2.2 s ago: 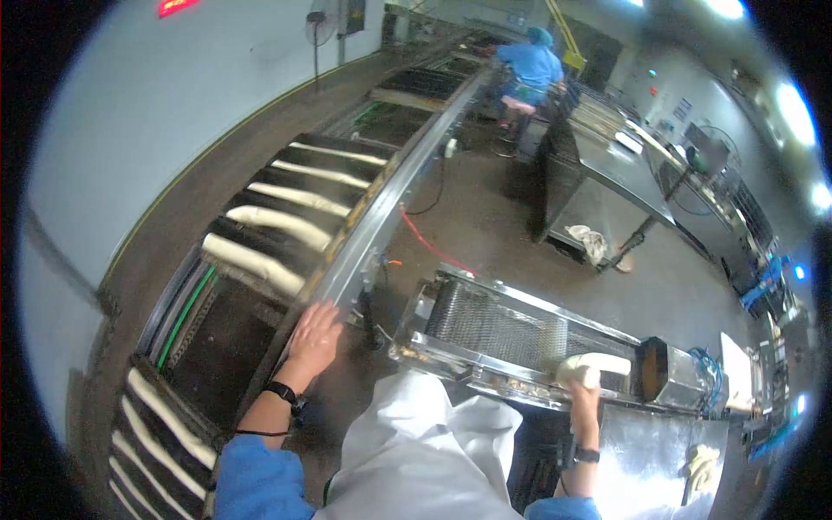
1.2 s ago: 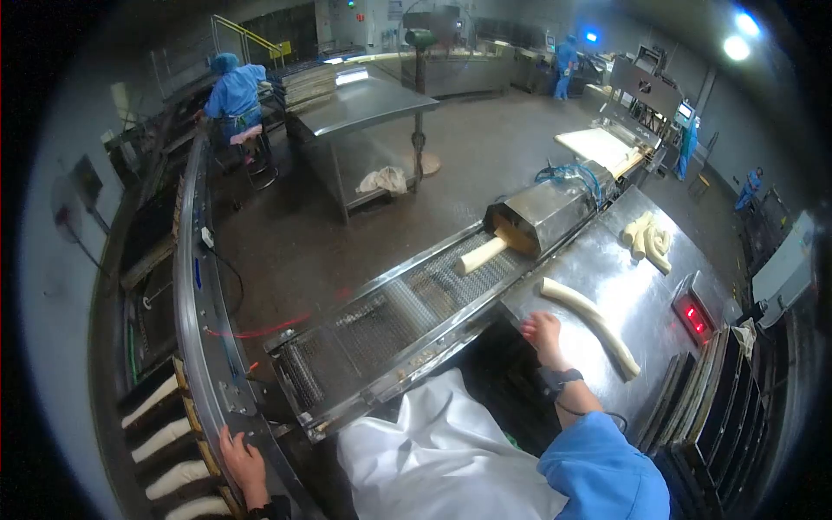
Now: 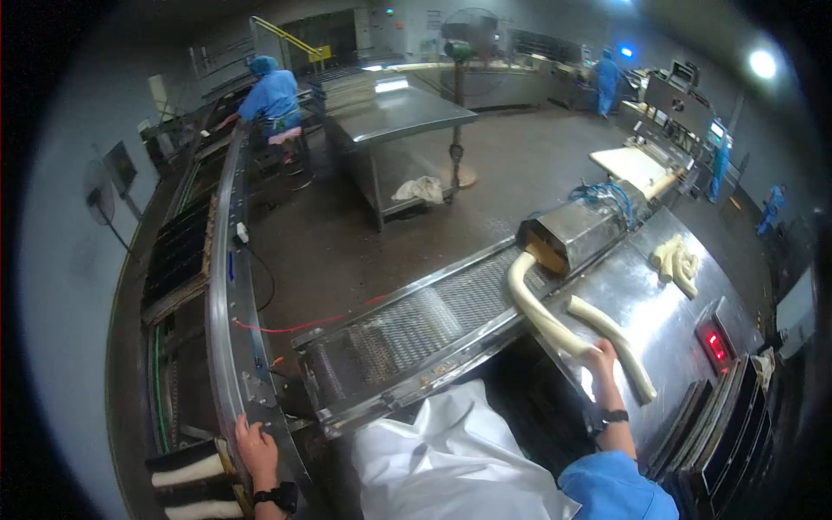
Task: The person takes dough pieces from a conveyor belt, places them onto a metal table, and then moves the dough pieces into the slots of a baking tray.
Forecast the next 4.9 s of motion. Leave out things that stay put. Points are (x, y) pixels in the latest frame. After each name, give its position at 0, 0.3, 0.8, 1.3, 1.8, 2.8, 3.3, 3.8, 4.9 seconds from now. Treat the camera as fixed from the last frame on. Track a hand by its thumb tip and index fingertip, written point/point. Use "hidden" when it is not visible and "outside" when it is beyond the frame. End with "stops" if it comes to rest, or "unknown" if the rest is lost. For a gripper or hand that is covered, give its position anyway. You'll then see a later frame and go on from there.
dough log: (619, 342) (619, 342) (619, 342) (622, 338) (615, 329) outside stops
dough log: (542, 316) (606, 356) (571, 325) (608, 341) (594, 335) (156, 517) (156, 517) outside outside
dough log: hidden hidden (511, 271) (511, 271) (511, 271) (511, 271) (442, 302) (410, 333) (209, 508)
dough log: hidden hidden hidden hidden hidden hidden (447, 342) (447, 342) (454, 319)
black slotted baking tray: (179, 253) (179, 253) (179, 253) (179, 253) (179, 253) (179, 253) (179, 253) (179, 253) outside
left hand: (263, 438)/(258, 428) (264, 443)/(260, 433) (268, 457)/(265, 447) (269, 458)/(266, 449) (270, 467)/(266, 457) (294, 516)/(290, 510) (248, 519)/(234, 512) outside outside
right hand: (586, 354)/(590, 347) (615, 395)/(627, 382) (574, 335)/(583, 320) (611, 397)/(627, 365) (587, 375)/(597, 363) (286, 371)/(277, 351) (378, 360)/(359, 338) (356, 387)/(354, 367) (416, 335)/(402, 314)

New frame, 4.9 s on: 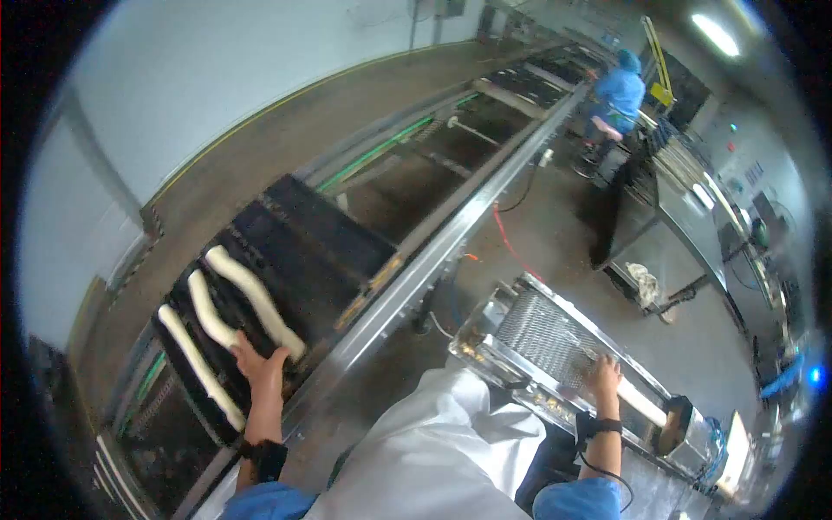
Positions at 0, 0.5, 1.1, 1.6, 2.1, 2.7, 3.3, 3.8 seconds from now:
dough log: (637, 398) (620, 390) (531, 234) (327, 232) stops
dough log: hidden hidden hidden (647, 411) (648, 416) (399, 236) (354, 274) (354, 274)
black slotted baking tray: (270, 299) (278, 310) (297, 283) (304, 275) (308, 279) (282, 296) (308, 358) (308, 358)
left hand: (284, 351)/(238, 332) (300, 351)/(241, 327) (332, 311)/(292, 286) (334, 307)/(299, 280) (335, 308)/(300, 281) (320, 314)/(288, 288) (314, 342)/(303, 315) (421, 311)/(435, 302)
right hand: (589, 373)/(598, 350) (586, 379)/(593, 367) (658, 331)/(643, 228) (604, 385)/(618, 361) (622, 402)/(628, 390) (646, 313)/(635, 206) (594, 442)/(593, 433) (599, 455)/(602, 450)

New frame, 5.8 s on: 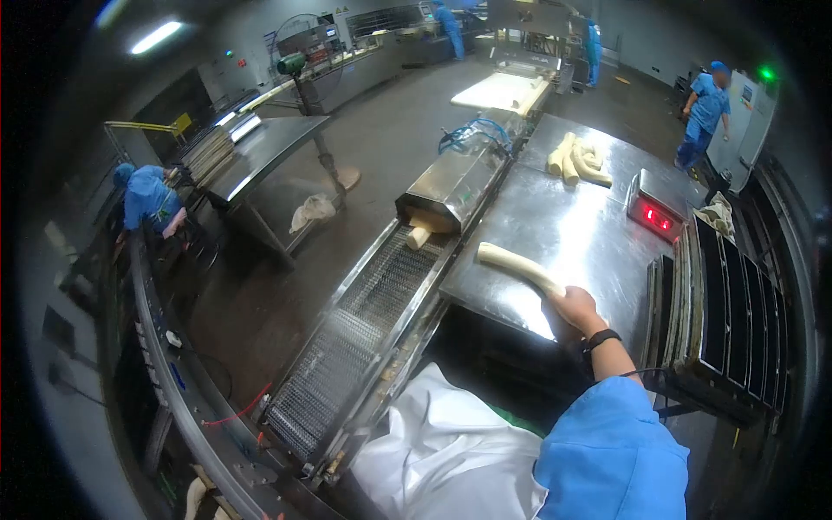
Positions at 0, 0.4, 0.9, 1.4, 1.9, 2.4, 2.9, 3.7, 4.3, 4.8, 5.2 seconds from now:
dough log: (533, 273) (534, 280) (528, 286) (515, 294) (191, 405) (199, 519) stops
dough log: (419, 237) (419, 237) (419, 237) (419, 237) (419, 237) (354, 321) (298, 375) outside stops
dough log: hidden hidden hidden hidden hidden (329, 361) (329, 361) (368, 300) (297, 334) (177, 490) (177, 490)
black slotted baking tray: hidden (143, 426) (143, 426) (143, 426) (143, 426) (188, 513) stops
left hand: outside/(282, 518) outside/(281, 518) (261, 517)/(248, 509) (241, 500)/(220, 510) (238, 518)/outside outside stops
right hand: (552, 293)/(563, 297) (554, 280)/(549, 295) (547, 286)/(546, 294) (524, 286)/(522, 295) (182, 457)/(171, 441) (301, 409)/(286, 392) (261, 424)/(253, 411) (336, 355)/(311, 339) (251, 319)/(254, 309) (232, 390)/(197, 369) (368, 327)/(361, 301)

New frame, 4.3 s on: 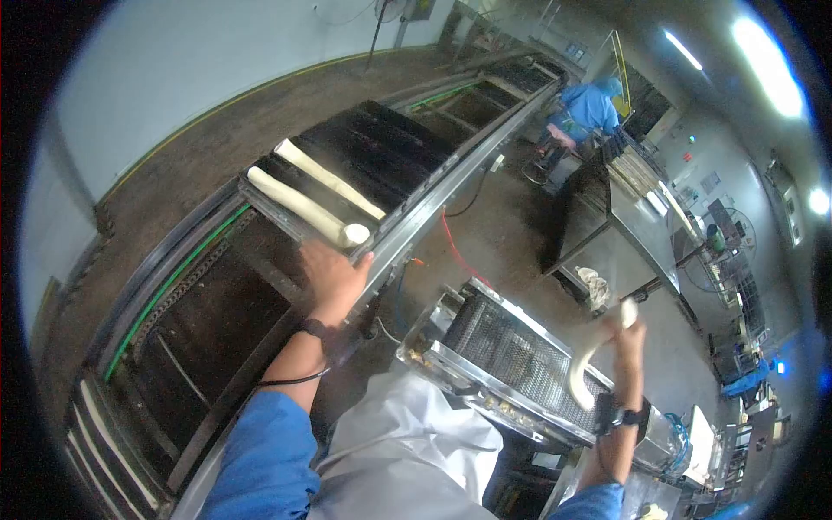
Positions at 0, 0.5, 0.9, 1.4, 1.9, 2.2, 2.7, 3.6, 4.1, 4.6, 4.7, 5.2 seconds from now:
dough log: (588, 354) (366, 160) stops
dough log: hidden hidden (622, 405) (622, 405) (609, 398) (600, 394) (578, 386) (398, 142) stops
dough log: hidden hidden hidden hidden hidden hidden hidden (625, 412) (610, 412) (612, 355) (621, 296) (236, 291)
black slotted baking tray: (348, 175) (355, 174) (365, 175) (380, 177) (380, 175) (381, 176) (373, 175) stops
right hand: (610, 319)/(612, 316) (554, 297)/(574, 262) (565, 398)/(588, 391) (570, 398)/(592, 392) (571, 398)/(590, 392) (567, 396)/(587, 388) (531, 386)/(538, 365) (559, 247)/(583, 211) (577, 398)/(587, 385) (632, 324)/(632, 325) (665, 270)/(659, 261) (563, 316)/(581, 292)

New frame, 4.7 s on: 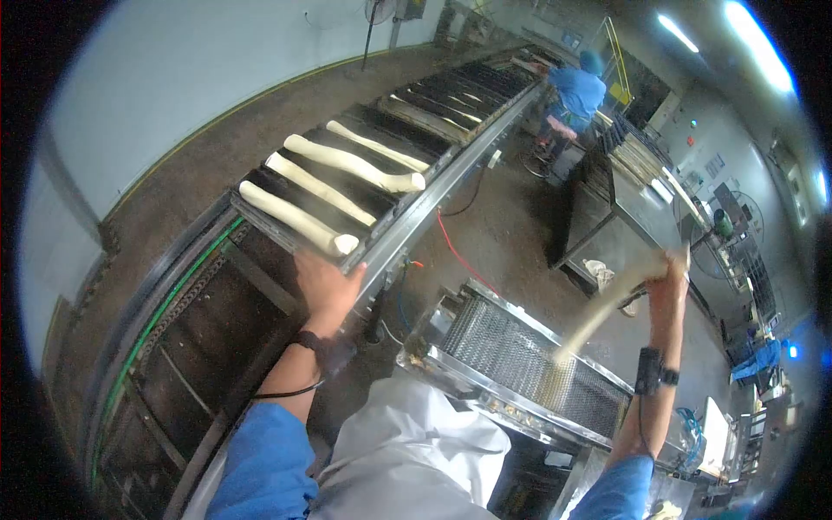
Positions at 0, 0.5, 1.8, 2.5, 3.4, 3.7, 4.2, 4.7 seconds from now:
dough log: (296, 218) (296, 218) (219, 288) (180, 354) (180, 354) (119, 410) (104, 427) hidden
dough log: (354, 164) (354, 164) (354, 164) (239, 274) (175, 373) (154, 427) (154, 427) hidden
dough log: (614, 298) (219, 308) stops
dough log: hidden hidden (620, 408) (603, 400) (558, 379) (543, 376) (576, 361) (599, 491)
black slotted baking tray: (345, 179) (347, 180) (169, 394) (169, 394) (169, 394) (169, 394) (169, 394) hidden
left hand: (360, 265)/(302, 250) (359, 264)/(301, 252) (252, 321)/(223, 287) (285, 261)/(259, 252) (177, 365)/(157, 339) (126, 413)/(114, 411) (114, 429)/(111, 424) (211, 310)/(207, 292)
right hand: (668, 262)/(662, 253) (563, 315)/(581, 289) (581, 407)/(600, 390) (569, 393)/(585, 371) (516, 369)/(528, 353) (500, 361)/(514, 346) (587, 369)/(588, 358) outside

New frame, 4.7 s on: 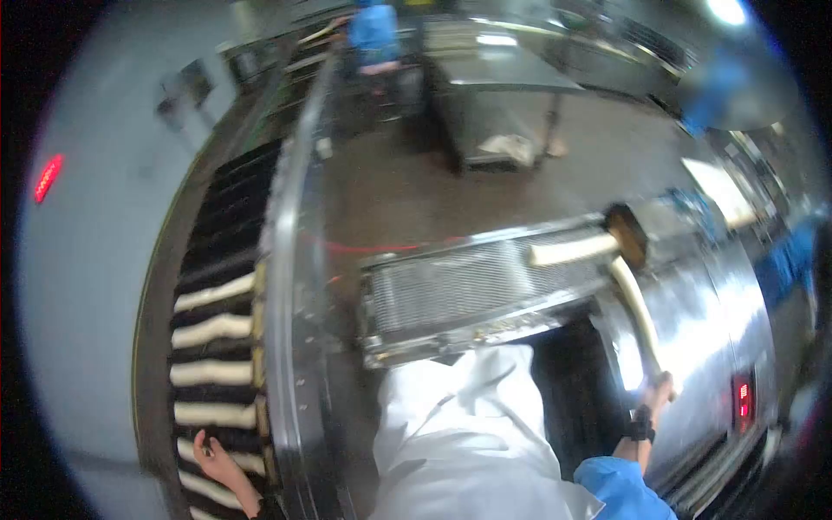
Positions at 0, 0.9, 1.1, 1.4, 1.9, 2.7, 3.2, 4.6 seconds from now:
dough log: (643, 325) (668, 370) (679, 368) (673, 387) (673, 341) (619, 346) (549, 349) (231, 364)
dough log: (573, 250) (573, 250) (560, 266) (526, 266) (473, 299) (206, 456) (217, 458) (199, 423)
dough log: hidden hidden hidden (578, 240) (578, 240) (578, 240) (578, 240) (374, 285)
black slotted baking tray: (234, 208) (234, 208) (234, 208) (234, 208) (234, 208) (234, 208) (234, 376) (233, 329)
left hand: (213, 444)/(202, 435) (435, 321)/(439, 306) (467, 290)/(469, 267) (477, 292)/(471, 269) (447, 324)/(434, 313) (224, 442)/(224, 445) (243, 437)/(237, 451) (238, 387)/(227, 402)
right hand: (658, 375)/(661, 376) (672, 383)/(678, 391) (676, 399)/(685, 401) (669, 415)/(672, 416) (672, 352)/(662, 358) (643, 331)/(633, 339) (589, 296)/(570, 300) (370, 300)/(372, 284)

